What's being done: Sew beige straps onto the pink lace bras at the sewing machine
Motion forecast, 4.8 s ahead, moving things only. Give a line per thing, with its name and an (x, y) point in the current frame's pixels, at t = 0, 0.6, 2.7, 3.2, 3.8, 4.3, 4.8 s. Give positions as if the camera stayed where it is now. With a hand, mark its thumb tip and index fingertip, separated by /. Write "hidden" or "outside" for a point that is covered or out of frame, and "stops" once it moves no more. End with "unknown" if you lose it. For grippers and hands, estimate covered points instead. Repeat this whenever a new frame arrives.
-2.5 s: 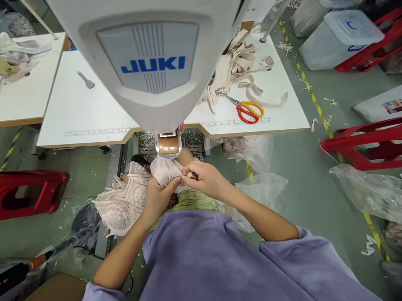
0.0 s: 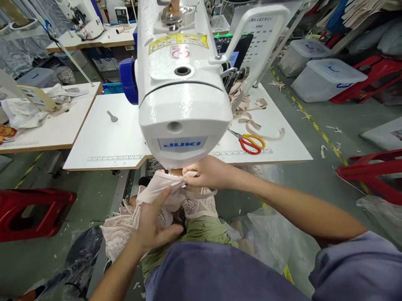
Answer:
pink lace bra with beige strap: (176, 192) (178, 187) (180, 187) (181, 187) (183, 187) (183, 189) (207, 202)
right hand: (190, 182)/(192, 187) (187, 176)/(183, 173) unknown

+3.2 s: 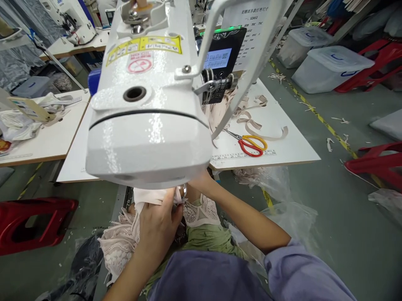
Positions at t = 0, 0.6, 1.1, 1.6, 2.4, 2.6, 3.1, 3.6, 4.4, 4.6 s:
pink lace bra with beige strap: (176, 202) (177, 203) (177, 205) (203, 221) (185, 221) (185, 221) (186, 218) (188, 217) (189, 216) (191, 210)
left hand: (176, 202)/(173, 183) (175, 204)/(174, 182) (177, 205)/(156, 184) (202, 252)/(203, 229) (186, 216)/(188, 228) (185, 218)/(187, 229) (186, 217)/(189, 228) (188, 218)/(191, 225) (187, 217)/(191, 225) (189, 215)/(190, 226)

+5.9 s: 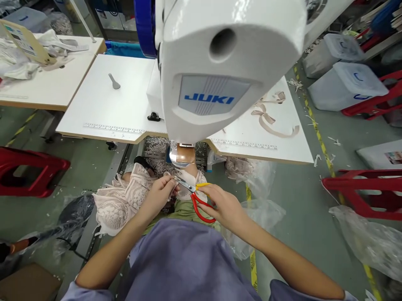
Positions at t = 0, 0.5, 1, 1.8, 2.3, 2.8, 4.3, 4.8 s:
pink lace bra with beige strap: (187, 182) (185, 184) (182, 181) (191, 184) (194, 188) (186, 181) (176, 167) (177, 168)
red and yellow scissors: (199, 197) (204, 205) (194, 198) (246, 124) stops
left hand: (178, 180)/(179, 188) (173, 178)/(169, 189) (171, 177)/(171, 187) (185, 180)/(184, 188) (188, 198)/(190, 180) (188, 236)/(181, 176) (177, 177)/(178, 154) (174, 176)/(173, 153)
right hand: (202, 203)/(197, 191) (208, 215)/(202, 198) (193, 202)/(189, 189) (203, 180)/(199, 166) (205, 174)/(204, 180) (206, 161)/(200, 170) unknown

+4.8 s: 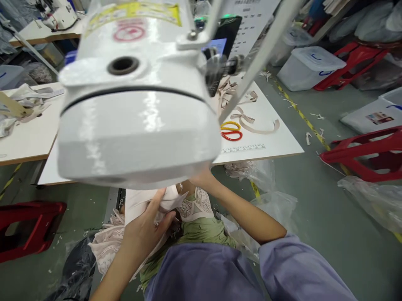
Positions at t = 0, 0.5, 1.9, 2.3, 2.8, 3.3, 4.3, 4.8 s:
pink lace bra with beige strap: (170, 202) (169, 203) (218, 225) (211, 230) (200, 232) (212, 242) (185, 196) (190, 197)
left hand: (168, 211)/(162, 187) (168, 211)/(154, 186) (213, 271)/(206, 231) (203, 242)/(207, 214) (190, 246)/(193, 260) (177, 216)/(176, 203) unknown

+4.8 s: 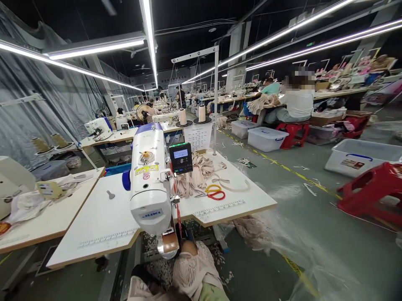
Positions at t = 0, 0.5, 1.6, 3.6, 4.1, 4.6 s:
pink lace bra with beige strap: (196, 269) (214, 300) (198, 285) (190, 297) (189, 296) (184, 284)

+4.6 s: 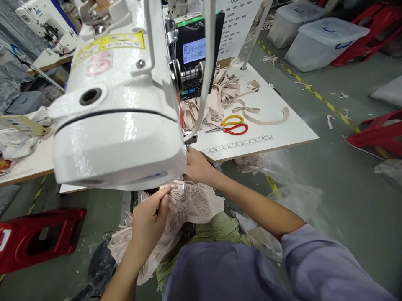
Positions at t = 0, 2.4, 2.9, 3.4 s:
left hand: (166, 197)/(171, 188) (166, 201)/(159, 189) (158, 188)/(158, 193) (164, 188)/(157, 189)

